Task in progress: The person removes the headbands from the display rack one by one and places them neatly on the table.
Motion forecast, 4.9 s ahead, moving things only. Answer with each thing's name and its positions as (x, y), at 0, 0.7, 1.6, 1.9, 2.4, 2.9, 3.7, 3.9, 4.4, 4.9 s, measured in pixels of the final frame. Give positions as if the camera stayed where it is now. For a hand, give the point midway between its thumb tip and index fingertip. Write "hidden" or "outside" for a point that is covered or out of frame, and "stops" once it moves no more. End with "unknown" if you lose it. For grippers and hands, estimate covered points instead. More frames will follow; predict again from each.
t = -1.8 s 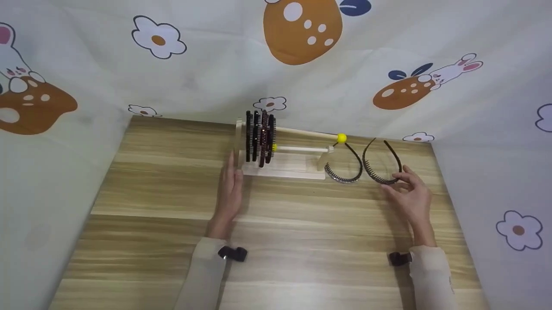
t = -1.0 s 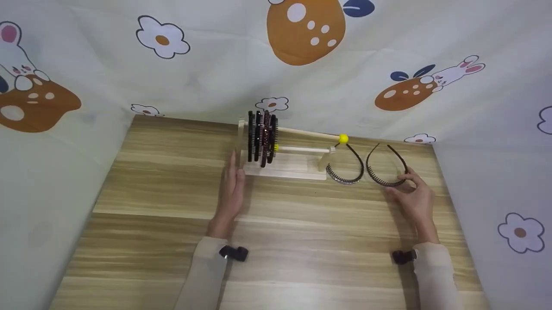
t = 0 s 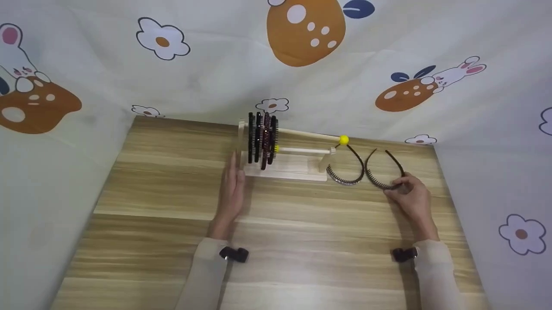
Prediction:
right hand: (387, 191) (385, 191) (387, 183) (383, 181) (368, 181) (356, 180) (334, 177) (330, 176) (315, 167) (300, 158)

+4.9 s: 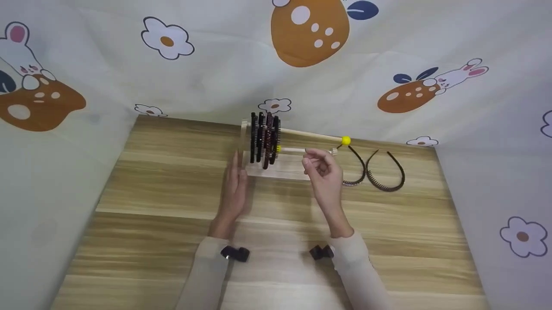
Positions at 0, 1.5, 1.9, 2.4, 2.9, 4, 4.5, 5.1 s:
black toothed headband: (276, 139) (276, 139) (276, 138) (281, 139) (285, 138) (300, 134) (305, 133) (311, 131)
right hand: (302, 158) (271, 153) (271, 153) (276, 153) (285, 151) (302, 146) (307, 145) (314, 144)

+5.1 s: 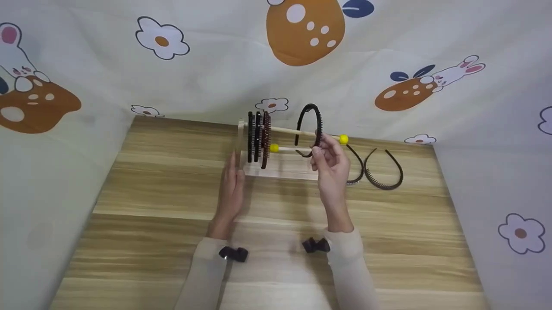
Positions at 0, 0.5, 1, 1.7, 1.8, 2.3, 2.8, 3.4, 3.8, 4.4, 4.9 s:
black toothed headband: (309, 130) (320, 130) (327, 129) (344, 128) (347, 128) (357, 129) (362, 131) (373, 137) (384, 145) (389, 154) (394, 160)
right hand: (311, 143) (322, 143) (331, 143) (347, 142) (350, 141) (358, 141) (360, 144) (367, 150) (376, 159) (386, 171) (392, 177)

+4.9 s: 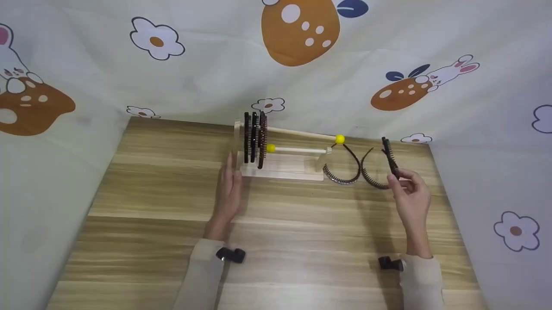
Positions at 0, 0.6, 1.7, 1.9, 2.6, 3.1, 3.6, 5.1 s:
black toothed headband: (391, 159) (396, 170) (411, 177) (418, 175) stops
right hand: (389, 176) (397, 190) (412, 202) (417, 200) (423, 198) (423, 196) (419, 196) (424, 194)

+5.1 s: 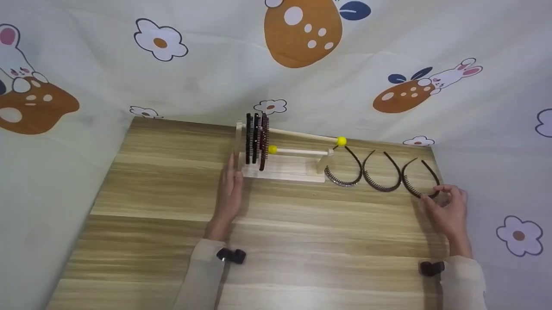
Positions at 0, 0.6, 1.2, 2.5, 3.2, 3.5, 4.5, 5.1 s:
right hand: (426, 197) (422, 190) (410, 186) (373, 186) (356, 183) (347, 184) (316, 184) (297, 178)

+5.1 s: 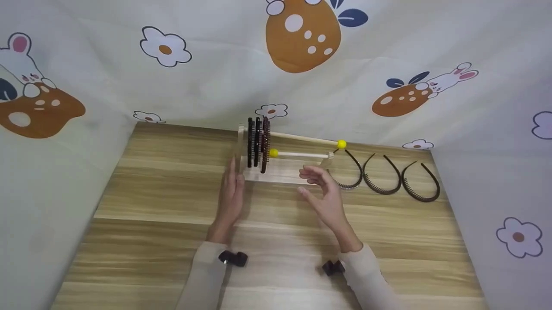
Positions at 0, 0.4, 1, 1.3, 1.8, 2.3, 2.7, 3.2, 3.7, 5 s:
dark red rhinestone headband: (266, 145) (266, 145) (266, 145) (266, 145) (266, 145) (265, 144) (264, 143) (264, 142) (270, 140) (281, 134)
right hand: (298, 180) (289, 178) (279, 168) (275, 165) (267, 157) (261, 152) (257, 150) (257, 151) (261, 151) (278, 145)

